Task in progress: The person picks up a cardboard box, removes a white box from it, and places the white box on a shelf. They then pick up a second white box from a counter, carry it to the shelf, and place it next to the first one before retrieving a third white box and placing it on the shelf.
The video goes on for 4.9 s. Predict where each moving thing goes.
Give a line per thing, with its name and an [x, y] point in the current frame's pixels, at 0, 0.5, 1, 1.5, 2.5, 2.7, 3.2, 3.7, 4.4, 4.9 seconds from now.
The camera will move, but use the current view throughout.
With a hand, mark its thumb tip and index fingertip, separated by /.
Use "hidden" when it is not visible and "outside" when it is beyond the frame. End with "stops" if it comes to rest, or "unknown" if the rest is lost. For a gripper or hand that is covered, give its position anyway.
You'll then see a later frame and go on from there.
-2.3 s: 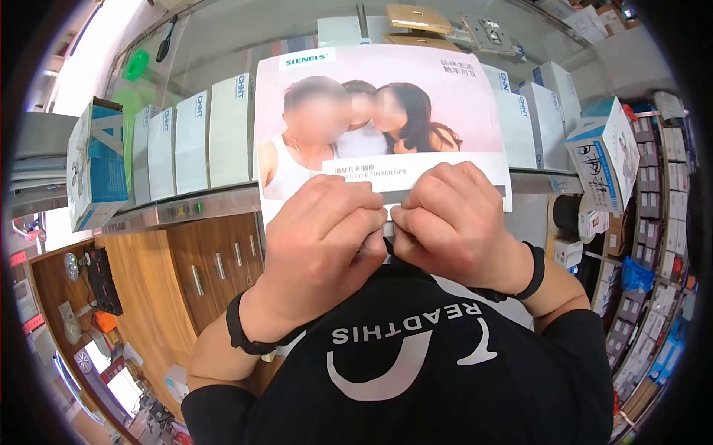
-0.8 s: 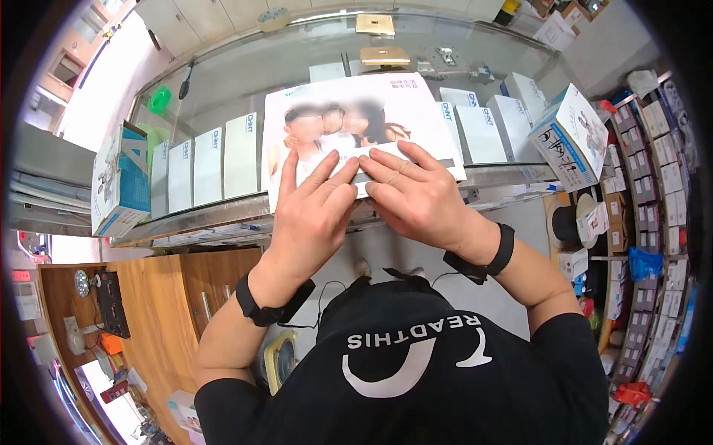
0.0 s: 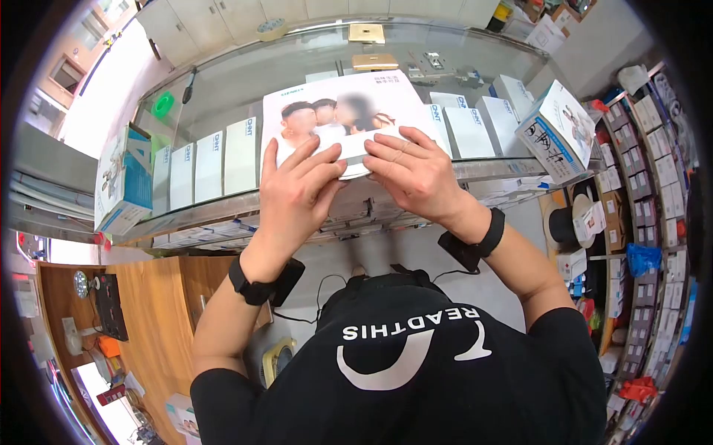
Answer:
pink Siemens box with family photo: [351, 122] [343, 127] [364, 153] [366, 156] [559, 347] [569, 348] [587, 340] [594, 368] [610, 360] [612, 337]
left hand: [339, 185]/[338, 170] [265, 95]/[266, 85] [283, 142]/[304, 148] [298, 136]/[329, 146] [565, 353]/[559, 340] [583, 344]/[577, 336] [611, 336]/[604, 329] [613, 363]/[608, 356] [623, 355]/[618, 351] [616, 335]/[613, 333]
right hand: [379, 180]/[372, 162] [373, 182]/[384, 160] [432, 179]/[456, 148] [426, 164]/[414, 138] [588, 362]/[584, 344] [590, 361]/[588, 347] [598, 358]/[593, 349] [598, 381]/[595, 375] [614, 370]/[612, 366] [615, 346]/[614, 342]

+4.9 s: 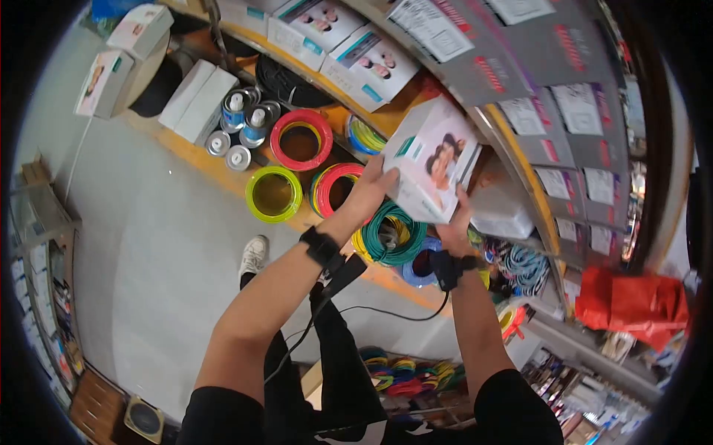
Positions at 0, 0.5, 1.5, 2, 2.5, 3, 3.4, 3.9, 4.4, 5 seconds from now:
pink Siemens box with family photo: [432, 159] [424, 116] [415, 125] [417, 125] [409, 131] stops
left hand: [399, 175]/[395, 163] [404, 139]/[393, 125] [391, 128]/[367, 108] [405, 131]/[375, 106] [360, 98]/[329, 78] [344, 72]/[320, 59] [336, 76]/[313, 66] [279, 33]/[260, 29] [283, 27]/[265, 25] [222, 128]/[229, 125]
right hand: [460, 188]/[449, 174] [448, 137]/[439, 129] [401, 51]/[408, 39] [401, 56]/[406, 42] [374, 33]/[389, 16] [342, 18]/outside [342, 23]/outside outside outside outside

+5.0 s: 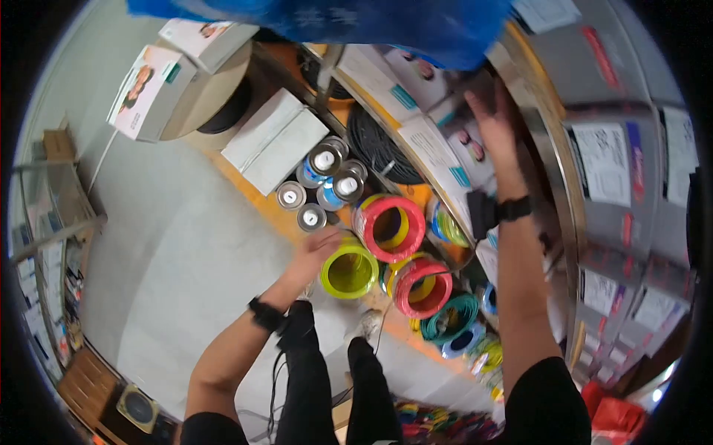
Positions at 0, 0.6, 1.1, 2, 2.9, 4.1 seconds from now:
left hand: [341, 243]/[342, 229] [259, 422]/[267, 423] outside unknown
right hand: [462, 103]/[477, 85] [420, 418]/[424, 404] [426, 435]/[430, 428] [107, 374]/[103, 357] unknown

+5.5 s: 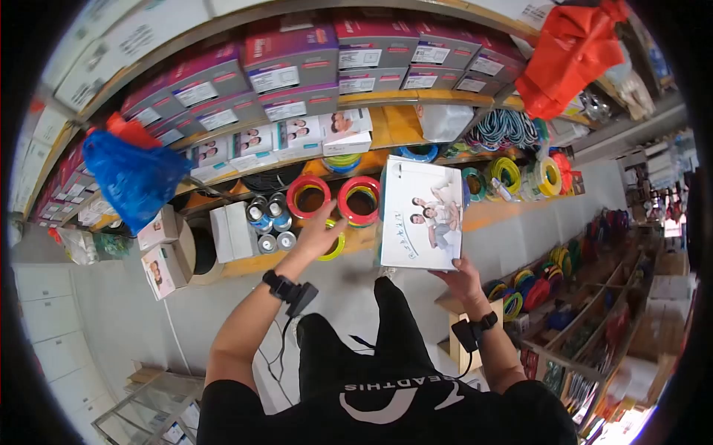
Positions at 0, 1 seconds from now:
white and teal box with family photo: [421, 215] [396, 125]
left hand: [347, 222]/[336, 200] [366, 129]/[364, 113]
right hand: [459, 261]/[445, 240] [420, 134]/[415, 132]

